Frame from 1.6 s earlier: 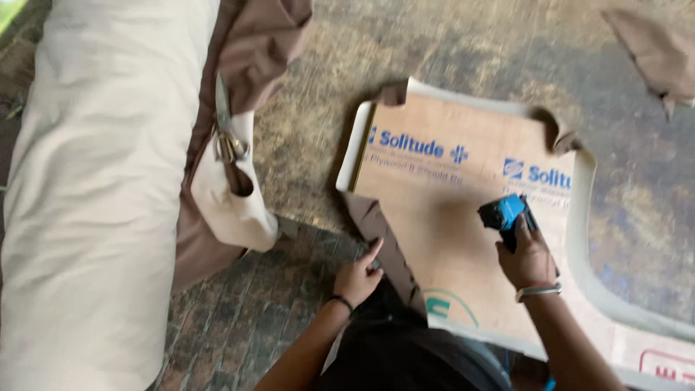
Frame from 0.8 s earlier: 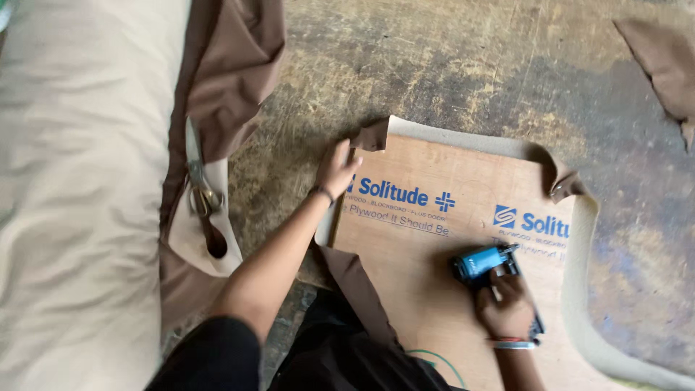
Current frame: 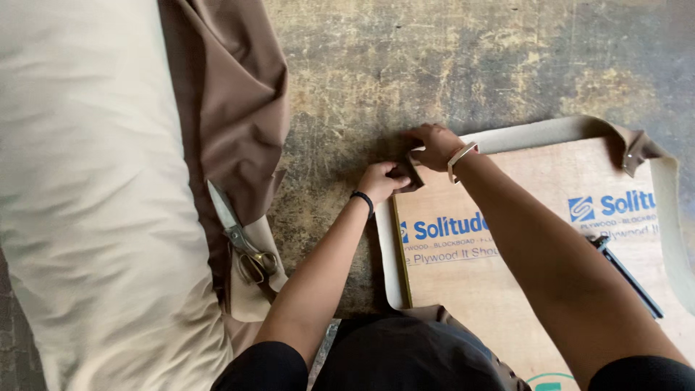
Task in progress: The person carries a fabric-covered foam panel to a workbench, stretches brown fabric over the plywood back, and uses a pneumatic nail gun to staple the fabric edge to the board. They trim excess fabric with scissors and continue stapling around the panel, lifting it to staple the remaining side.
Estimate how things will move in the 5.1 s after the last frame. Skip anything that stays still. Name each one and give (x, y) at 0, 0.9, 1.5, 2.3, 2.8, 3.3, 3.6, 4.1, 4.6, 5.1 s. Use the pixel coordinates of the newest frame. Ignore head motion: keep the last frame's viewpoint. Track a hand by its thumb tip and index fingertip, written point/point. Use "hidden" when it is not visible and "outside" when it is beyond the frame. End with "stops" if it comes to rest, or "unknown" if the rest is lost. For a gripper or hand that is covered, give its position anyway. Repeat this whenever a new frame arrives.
plywood panel covered in brown fabric: (543, 280) (566, 267) (569, 270) (572, 266) (568, 266) (561, 263) (561, 266) (563, 268) (563, 266) (570, 269)
blue pneumatic staple gun: (619, 272) (619, 272) (619, 277) (450, 214) (521, 222) (538, 238) (538, 238) (538, 238) (538, 238) (545, 227)
left hand: (412, 177)/(409, 165) (418, 196)/(407, 185) (424, 203)/(398, 170) (424, 203)/(401, 166) (413, 211)/(389, 182) (393, 205)/(388, 214) (406, 207)/(399, 213) (402, 212)/(398, 189) (409, 196)/(403, 187) (425, 199)/(404, 193)
right hand: (408, 151)/(396, 132) (426, 213)/(418, 207) (573, 294)/(626, 268) (446, 220)/(467, 218) (506, 228)/(530, 211) (403, 213)/(399, 185) (403, 213)/(405, 188) (402, 201)/(408, 201) (407, 188)/(410, 190) (504, 241)/(564, 208)

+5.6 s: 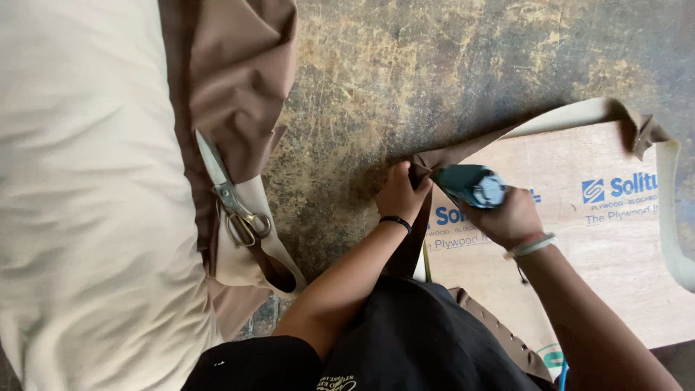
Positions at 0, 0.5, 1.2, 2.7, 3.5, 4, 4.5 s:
plywood panel covered in brown fabric: (559, 254) (561, 251) (545, 256) (525, 261) (526, 261) (525, 261) (511, 255)
blue pneumatic staple gun: (476, 193) (464, 181) (569, 245) (552, 266) (637, 165) (628, 161) (627, 157)
left hand: (430, 179)/(407, 165) (435, 178)/(409, 162) (454, 171)/(456, 146) (568, 153)/(593, 136) (578, 150)/(591, 140) (574, 152)/(582, 144) (560, 117)/(577, 115)
right hand: (463, 204)/(481, 201) (452, 193)/(476, 199) (558, 260)/(579, 244) (568, 227)/(566, 233) (626, 164)/(631, 180) (620, 162)/(629, 168) (617, 160)/(619, 177)

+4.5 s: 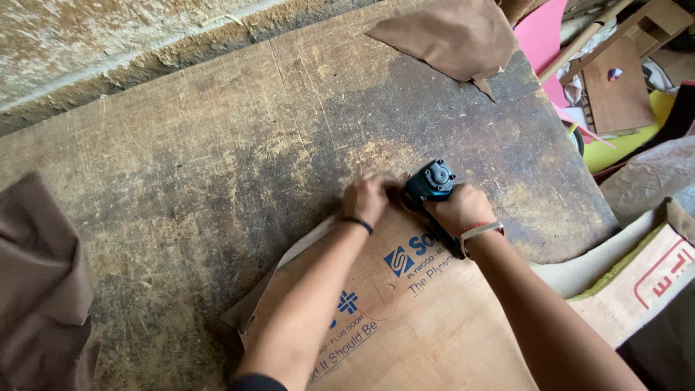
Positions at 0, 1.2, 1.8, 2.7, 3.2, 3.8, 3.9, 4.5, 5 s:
plywood panel covered in brown fabric: (404, 331) (404, 332) (391, 293) (399, 279) (399, 268) (396, 257) (398, 254) (348, 306) (329, 341)
blue pneumatic staple gun: (434, 198) (443, 213) (461, 259) (480, 339) (496, 356) (457, 289) (456, 287) (397, 365) outside
left hand: (376, 185)/(389, 177) (404, 224)/(405, 213) (379, 255)/(382, 249) (376, 311)/(382, 286) (360, 336)/(361, 308) (308, 328)/(315, 339) (311, 324)/(311, 331) outside outside/(271, 385)
right hand: (428, 204)/(447, 213) (436, 220)/(456, 224) (448, 265)/(460, 265) (468, 368)/(476, 335) (483, 371)/(488, 354) (454, 320)/(445, 278) (456, 317)/(446, 276) (395, 375)/(383, 357) outside

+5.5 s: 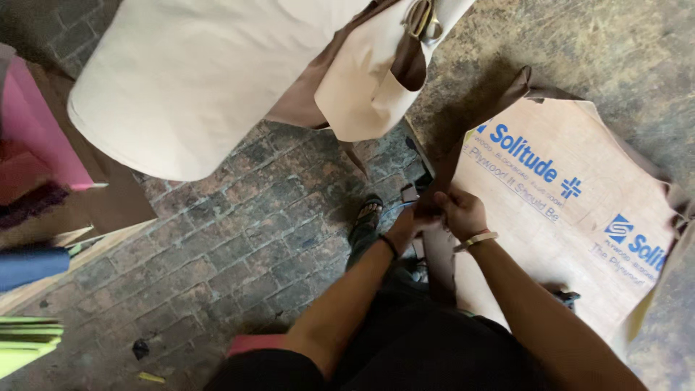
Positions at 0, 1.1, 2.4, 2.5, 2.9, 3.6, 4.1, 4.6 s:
plywood panel covered in brown fabric: (554, 258) (550, 266) (545, 264) (541, 262) (527, 266) (522, 224) (534, 214) (581, 244)
blue pneumatic staple gun: (565, 301) (541, 319) (541, 268) (541, 291) (530, 322) (521, 334) outside outside
left hand: (436, 210)/(440, 198) (443, 215)/(435, 199) (443, 215)/(436, 195) (443, 213)/(433, 195) (430, 195)/(430, 198) (452, 136)/(436, 124) (514, 300)/(530, 291) outside
right hand: (434, 192)/(432, 197) (517, 327)/(575, 309) (521, 270)/(539, 280) (522, 291)/(533, 304) (514, 325)/(525, 335) (508, 342)/(521, 342) outside outside

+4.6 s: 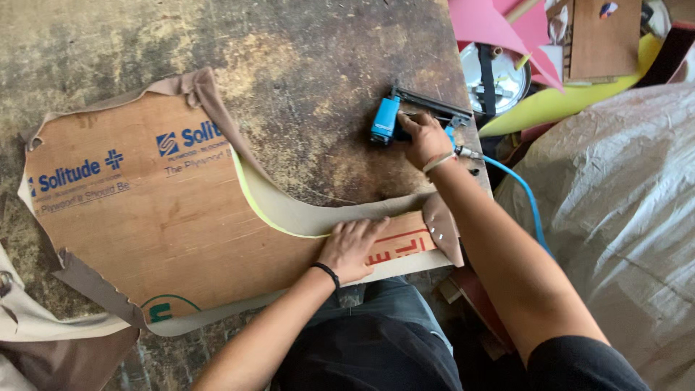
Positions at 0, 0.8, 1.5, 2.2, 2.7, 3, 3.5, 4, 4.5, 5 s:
plywood panel covered in brown fabric: (155, 212) (154, 202) (149, 197) (139, 194) (138, 196) (140, 198) (142, 201) (154, 185) (154, 173) (166, 190)
blue pneumatic staple gun: (415, 119) (412, 127) (412, 127) (416, 122) (456, 240) (448, 231) (470, 205) (341, 96) (357, 128) (357, 128)
large brass-handled scissors: (3, 282) (3, 282) (3, 282) (3, 282) (3, 282) (3, 282) (3, 282) (3, 282) (3, 282) outside
left hand: (371, 267)/(384, 216) (424, 224)/(403, 176) (413, 233)/(412, 190) (421, 203)/(410, 184) (420, 199)/(410, 183) (419, 197)/(409, 183) (341, 177)/(327, 156) (204, 231)/(205, 236) (98, 253)/(71, 253) (34, 244)/(2, 249)
right hand: (398, 139)/(393, 107) (425, 244)/(422, 243) (408, 207)/(414, 217) (406, 142)/(420, 102) (449, 261)/(457, 260) (442, 252)/(452, 251) (459, 220)/(466, 218) (354, 106)/(330, 76) (272, 162)/(266, 149) (228, 233)/(227, 222)

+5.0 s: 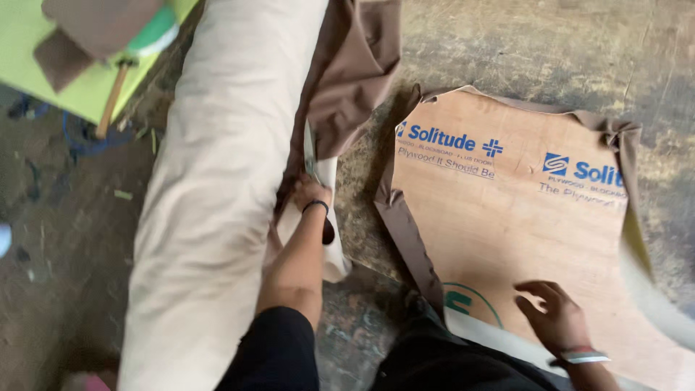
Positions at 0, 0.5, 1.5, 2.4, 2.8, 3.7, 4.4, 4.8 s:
plywood panel covered in brown fabric: (513, 219) (513, 219) (491, 243) (519, 255) (516, 253) (530, 264) (510, 247) (507, 240)
large brass-handled scissors: (311, 168) (467, 223) outside outside outside outside outside outside
left hand: (327, 185)/(305, 174) (452, 259)/(462, 231) outside outside outside outside outside (613, 236)/(620, 239)
right hand: (518, 298)/(518, 285) (531, 337)/(527, 326) outside outside outside outside outside outside

